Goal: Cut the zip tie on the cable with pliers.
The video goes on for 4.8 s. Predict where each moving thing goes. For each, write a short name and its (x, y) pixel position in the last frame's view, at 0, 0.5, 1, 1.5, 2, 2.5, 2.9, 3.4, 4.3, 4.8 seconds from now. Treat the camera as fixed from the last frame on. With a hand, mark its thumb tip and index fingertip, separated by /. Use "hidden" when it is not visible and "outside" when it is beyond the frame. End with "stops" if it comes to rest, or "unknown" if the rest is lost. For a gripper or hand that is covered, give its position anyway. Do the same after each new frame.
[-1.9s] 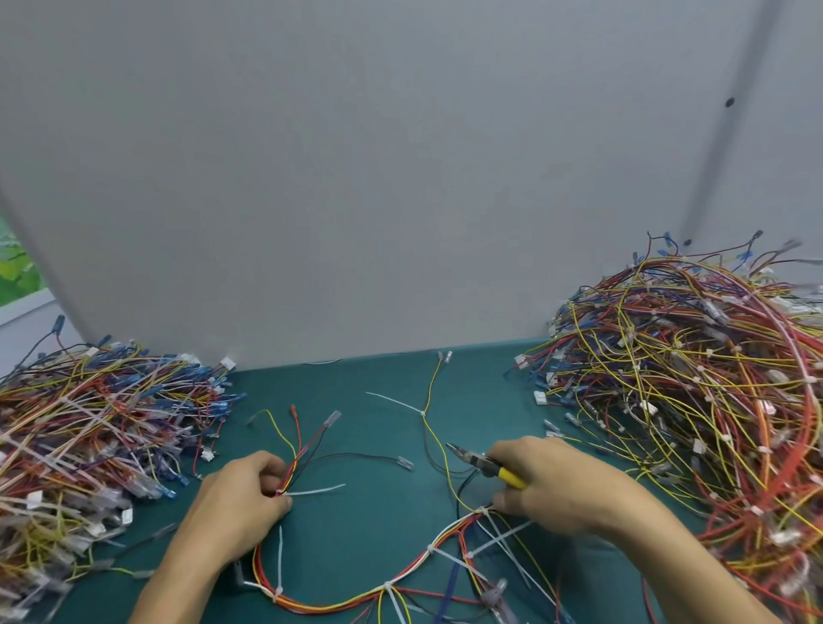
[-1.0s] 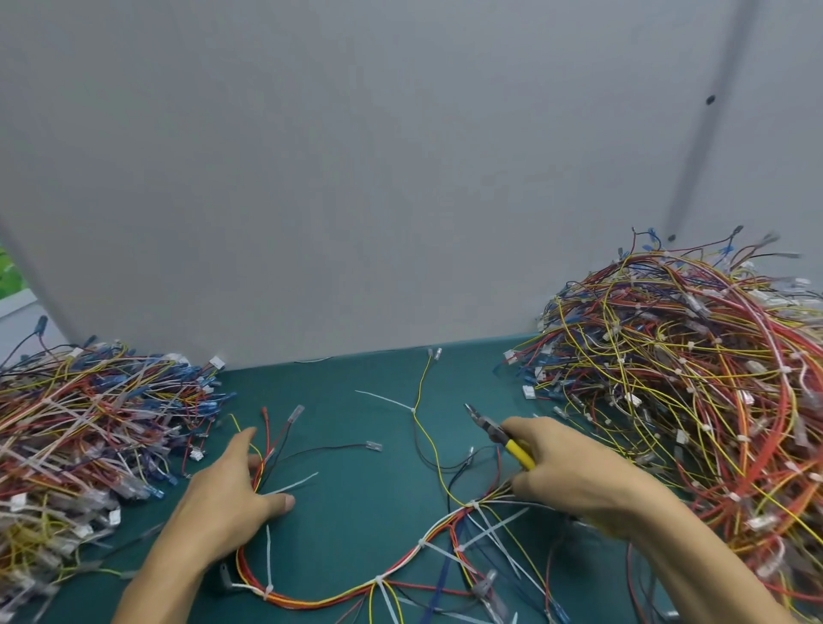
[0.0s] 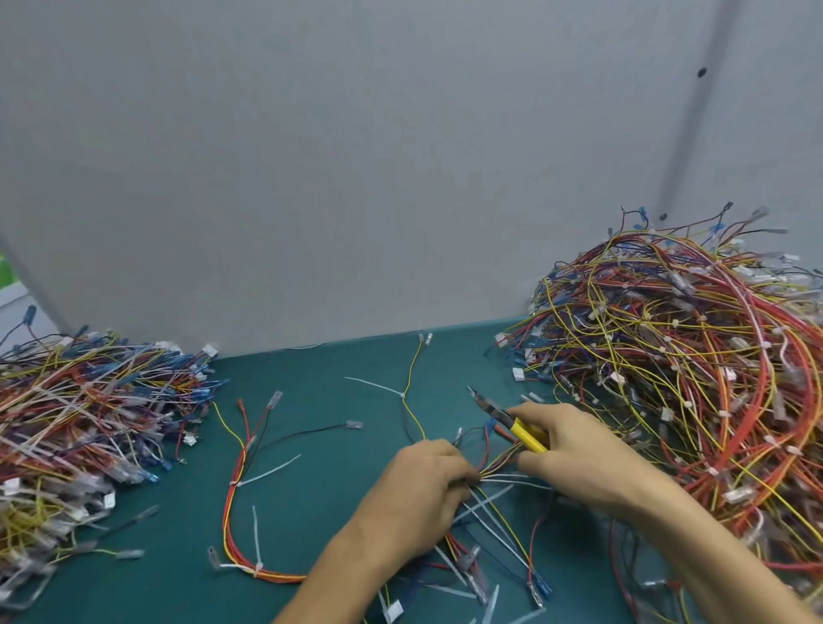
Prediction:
yellow-handled cutting pliers: (518, 430) (517, 451) (513, 475) (512, 476) (511, 480) (553, 416) (523, 570) (509, 556) (500, 549) (499, 549)
red and yellow cable harness: (444, 534) (438, 507) (436, 500) (438, 501) (438, 503) (369, 546) (366, 554) (377, 565) (371, 555) (373, 556)
bunch of white zip tie tails: hidden hidden hidden hidden hidden (415, 413) hidden hidden (463, 459) (466, 460)
left hand: (472, 478)/(482, 471) (453, 463)/(459, 462) (446, 457)/(454, 454) (451, 458)/(458, 457) (449, 458)/(456, 458) (424, 443)/(424, 440) (444, 483)/(445, 488) (471, 504)/(467, 503) (462, 481)/(454, 499) (461, 483)/(454, 501)
right hand: (514, 454)/(502, 435) (530, 462)/(535, 455) (522, 473)/(502, 455) (528, 470)/(502, 455) (531, 474)/(527, 471) (522, 434)/(549, 423) (528, 584)/(536, 558) (506, 560)/(521, 535) (488, 557)/(528, 547) (489, 554)/(517, 544)

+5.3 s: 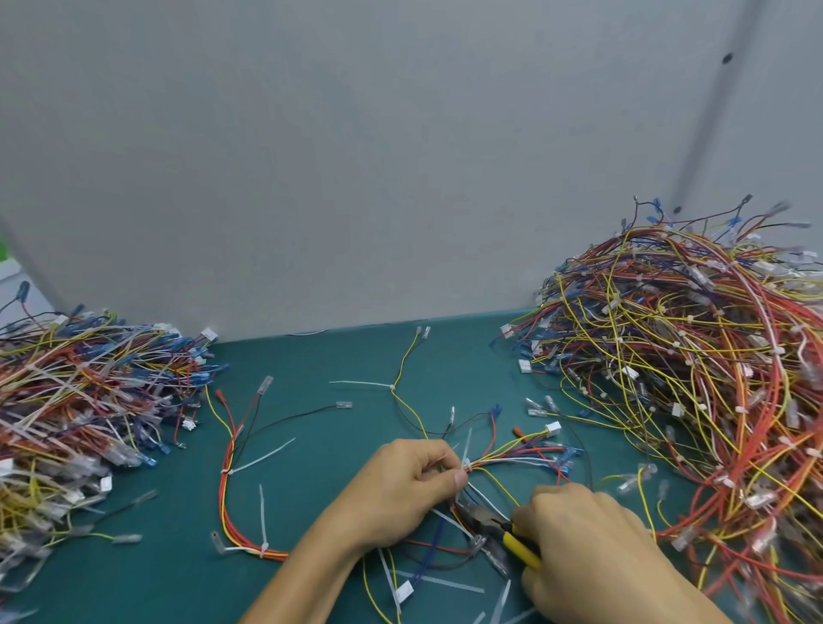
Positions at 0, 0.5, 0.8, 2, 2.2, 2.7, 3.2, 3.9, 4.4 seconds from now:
yellow-handled cutting pliers: (509, 540) (529, 466) (496, 407) (455, 465) (481, 448) (479, 488) (478, 490) (479, 493) (477, 473)
red and yellow cable harness: (382, 549) (373, 534) (373, 534) (400, 515) (397, 516) (397, 517) (397, 517) (397, 518) (382, 523)
bunch of white zip tie tails: (465, 448) (399, 388) (379, 421) (402, 457) (396, 457) (395, 457) (397, 456) (401, 452) (368, 421)
left hand: (467, 470)/(461, 489) (387, 409)/(403, 409) (380, 468)/(380, 453) (418, 472)/(413, 483) (414, 465)/(410, 483) (412, 465)/(408, 481) (413, 465)/(409, 480) (415, 467)/(410, 482) (375, 442)/(359, 463)
right hand: (516, 543)/(513, 518) (504, 486)/(523, 491) (471, 427)/(478, 437) (456, 486)/(455, 468) (490, 460)/(494, 451) (492, 480)/(478, 474) (496, 475)/(481, 473) (496, 481)/(483, 475) (480, 465)/(497, 462)

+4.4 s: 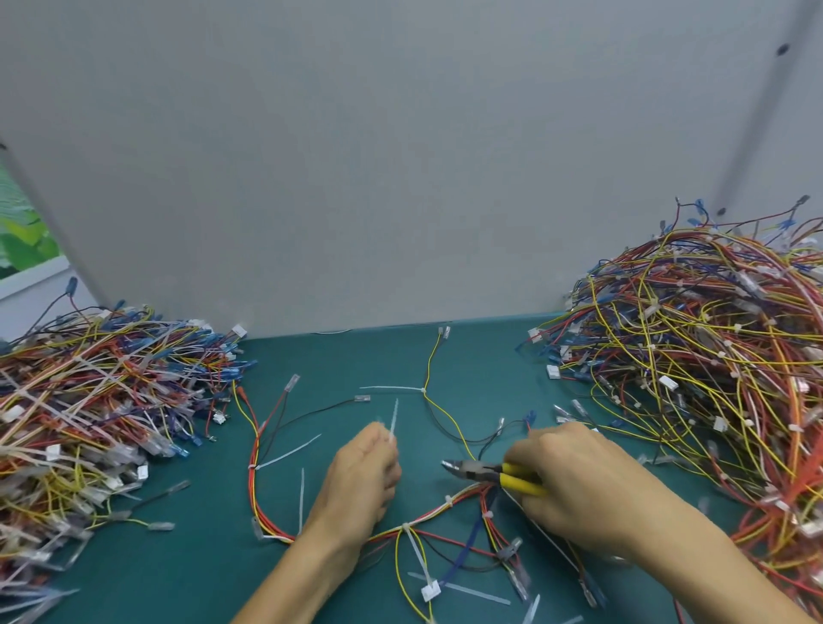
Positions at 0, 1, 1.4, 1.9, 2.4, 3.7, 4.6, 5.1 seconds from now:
yellow-handled cutting pliers: (504, 480) (494, 511) (483, 518) (474, 508) (471, 515) (526, 508) (410, 532) (407, 535)
red and yellow cable harness: (406, 526) (405, 525) (405, 521) (404, 521) (404, 522) (461, 527) (373, 538) (358, 537)
bunch of white zip tie tails: (393, 422) (396, 475) (393, 460) (391, 460) (393, 461) (265, 379) (340, 464) (340, 465)
left hand: (401, 444)/(385, 464) (417, 541)/(408, 511) (406, 495)/(394, 506) (401, 493)/(390, 506) (404, 493)/(392, 504) (286, 390)/(304, 408) (365, 492)/(365, 499) (366, 490)/(363, 498)
right hand: (507, 473)/(525, 470) (512, 511)/(510, 502) (492, 510)/(485, 496) (495, 484)/(475, 484) (494, 496)/(472, 492) (570, 511)/(546, 500) (429, 523)/(424, 512) (425, 524)/(418, 514)

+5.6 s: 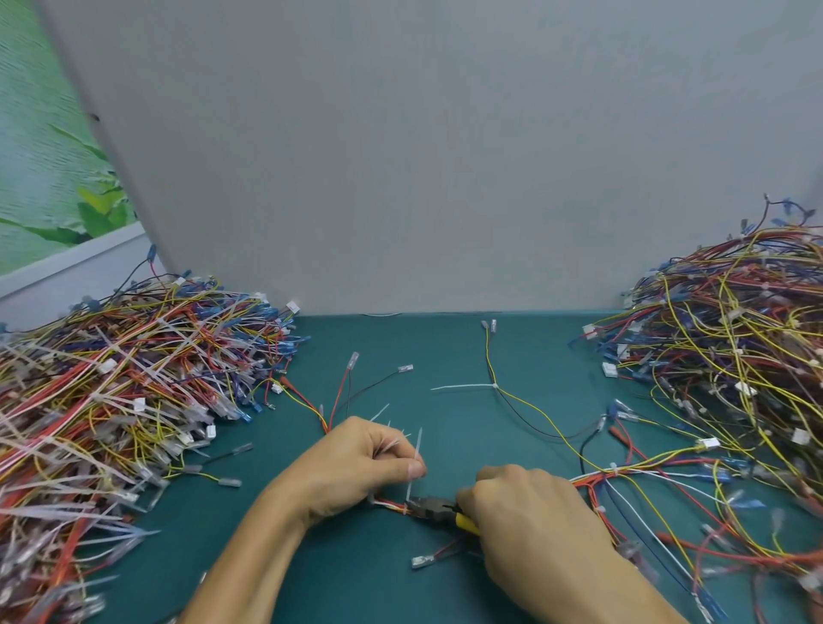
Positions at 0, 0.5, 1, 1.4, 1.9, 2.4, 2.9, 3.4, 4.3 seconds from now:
yellow-handled cutting pliers: (459, 518) (441, 516) (462, 540) (463, 539) (477, 489) (404, 475) (398, 480) (391, 478) (448, 440)
red and yellow cable harness: (406, 509) (394, 504) (403, 522) (404, 522) (492, 562) (475, 561) (468, 560) (450, 555) (495, 553)
bunch of white zip tie tails: (399, 440) (313, 368) (379, 418) (383, 436) (359, 427) (360, 426) (359, 426) (358, 426) (337, 390)
left hand: (425, 467)/(419, 475) (328, 372)/(336, 385) (384, 426)/(378, 418) (390, 430)/(371, 428) (376, 423)/(358, 462) (377, 421)/(353, 458) (376, 423)/(355, 461) (373, 424)/(356, 461) (345, 391)/(351, 426)
right hand: (477, 502)/(469, 499) (445, 504)/(449, 494) (481, 523)/(475, 521) (487, 528)/(479, 517) (495, 493)/(499, 485) (423, 468)/(431, 464) (418, 471)/(425, 471) (409, 478)/(412, 467) (474, 436)/(461, 425)

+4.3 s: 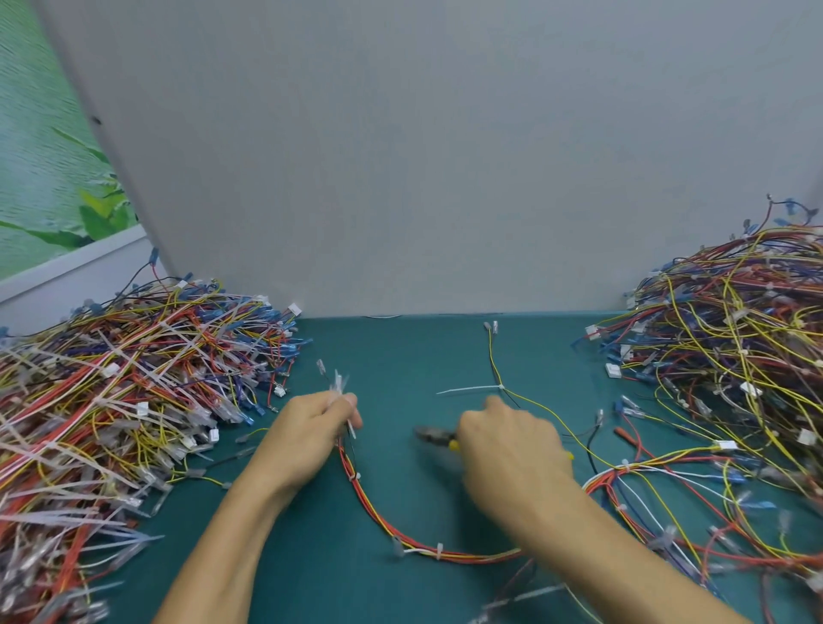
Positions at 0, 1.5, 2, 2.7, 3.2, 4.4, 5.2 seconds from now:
yellow-handled cutting pliers: (453, 443) (516, 446) (526, 414) (522, 478) (523, 481) (512, 487) (631, 396)
red and yellow cable harness: (502, 556) (535, 541) (530, 543) (532, 541) (533, 542) (534, 542) (553, 546)
bunch of white zip tie tails: (341, 392) (439, 476) (433, 468) (441, 446) (443, 447) (441, 445) (489, 482)
left hand: (349, 393)/(355, 429) (484, 481)/(486, 451) (464, 477)/(469, 483) (464, 451)/(444, 482) (468, 448)/(462, 488) (462, 448)/(468, 488) (509, 482)/(500, 521)
right hand: (479, 438)/(466, 427) (500, 479)/(494, 468) (522, 424)/(525, 421) (551, 458)/(540, 459) (554, 461)/(562, 463) (548, 464)/(547, 469) (612, 405)/(647, 415)

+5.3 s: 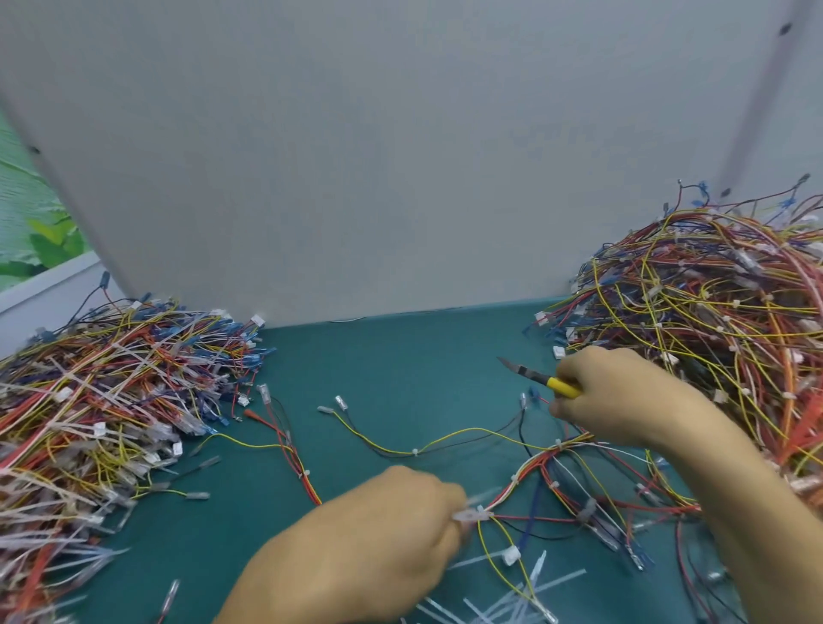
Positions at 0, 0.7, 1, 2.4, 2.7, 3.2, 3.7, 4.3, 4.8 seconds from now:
yellow-handled cutting pliers: (553, 383) (509, 432) (494, 421) (557, 317) (555, 315) (553, 315) (555, 311) (597, 224) (627, 122)
red and yellow cable harness: (484, 515) (476, 516) (469, 526) (456, 433) (455, 433) (459, 453) (477, 454) (507, 375) (685, 291)
bunch of white zip tie tails: (471, 512) (468, 614) (468, 614) hidden hidden hidden hidden hidden hidden
left hand: (470, 501)/(444, 529) (345, 467)/(305, 486) (328, 503)/(308, 498) (376, 353)/(387, 328) (380, 354)/(390, 330) (392, 383)/(402, 353) (384, 406)/(416, 384) (431, 405)/(429, 396) (387, 385)/(378, 317)
right hand: (543, 397)/(567, 403) (526, 430)/(526, 418) (514, 434)/(511, 423) (508, 349)/(510, 305) (512, 345)/(511, 305) (506, 329)/(512, 300) (515, 318)/(516, 295) (551, 229)/(558, 206) unknown

